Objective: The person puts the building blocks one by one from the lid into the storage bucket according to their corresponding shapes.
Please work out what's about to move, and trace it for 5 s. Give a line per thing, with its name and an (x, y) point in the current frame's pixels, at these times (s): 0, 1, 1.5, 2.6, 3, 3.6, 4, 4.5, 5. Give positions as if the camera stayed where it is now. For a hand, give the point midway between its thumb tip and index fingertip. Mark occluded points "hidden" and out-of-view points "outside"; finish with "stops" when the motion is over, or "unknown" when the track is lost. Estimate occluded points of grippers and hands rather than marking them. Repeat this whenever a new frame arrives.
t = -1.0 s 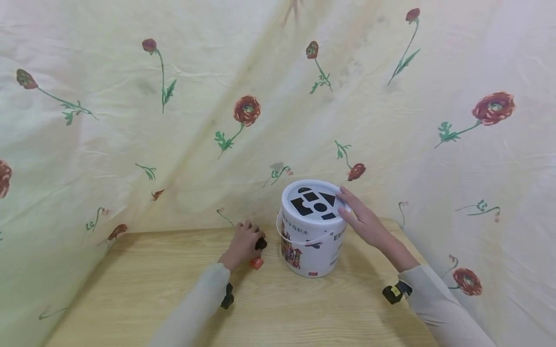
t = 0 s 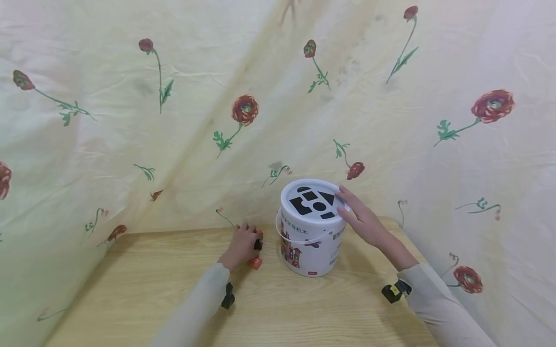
dark brown cylinder block: (258, 245) (253, 247) (252, 246) (278, 193) (307, 195) (319, 203) hidden hidden hidden
blue cylinder block: hidden hidden (215, 252) (185, 282) (185, 282) (185, 282) (185, 282) (185, 282) (134, 307)
left hand: (269, 246) (264, 249) (264, 248) (290, 194) (318, 193) (328, 201) (317, 200) (233, 221) (162, 285)

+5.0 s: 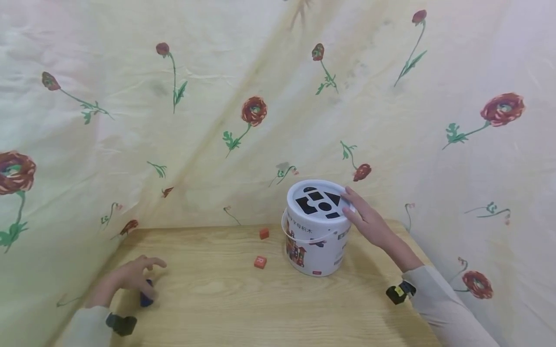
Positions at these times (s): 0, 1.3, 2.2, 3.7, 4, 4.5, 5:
blue cylinder block: (147, 294) (178, 274) (189, 264) (260, 209) (275, 202) (297, 186) (322, 182)
left hand: (171, 279) (188, 279) (199, 270) (267, 212) (282, 204) (307, 187) (329, 182)

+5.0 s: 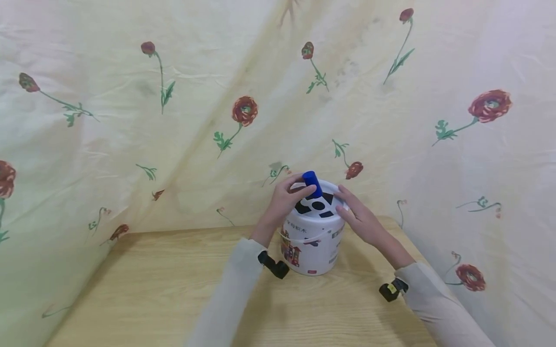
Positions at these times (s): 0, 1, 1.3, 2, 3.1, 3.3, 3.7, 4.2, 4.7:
blue cylinder block: (313, 184) (317, 190) (318, 192) (320, 195) hidden hidden hidden hidden hidden
left hand: (322, 181) (328, 187) (329, 189) (331, 192) (330, 191) (329, 190) (322, 194) (286, 197) (271, 227)

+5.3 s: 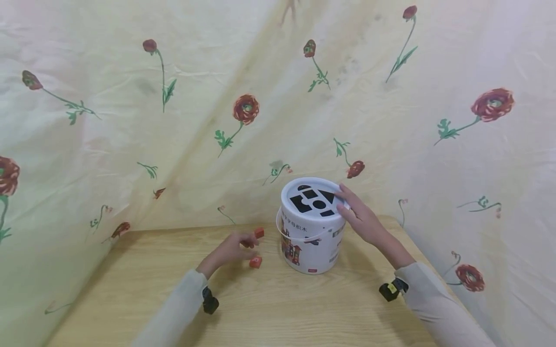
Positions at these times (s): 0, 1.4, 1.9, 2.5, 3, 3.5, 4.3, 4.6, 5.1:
red cube block with white marking: (255, 261) (257, 262) (258, 260) (260, 235) (267, 202) (294, 199) (321, 206) stops
left hand: (266, 250) (267, 263) (267, 262) (270, 237) (277, 205) (304, 201) (330, 207) stops

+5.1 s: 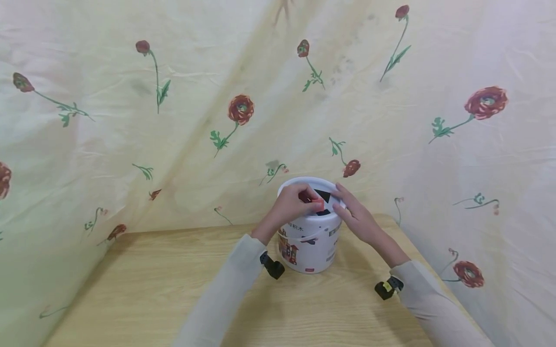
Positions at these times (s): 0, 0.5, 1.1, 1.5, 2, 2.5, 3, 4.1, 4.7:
left hand: (329, 204) (333, 204) (335, 206) (336, 205) (336, 202) (334, 200) (314, 194) (267, 212) (266, 228)

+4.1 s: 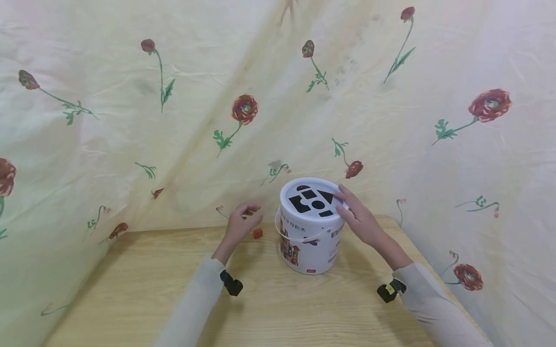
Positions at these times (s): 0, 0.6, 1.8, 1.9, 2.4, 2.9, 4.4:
left hand: (269, 212) (268, 228) (269, 235) (269, 236) (270, 240) (270, 244) (268, 226)

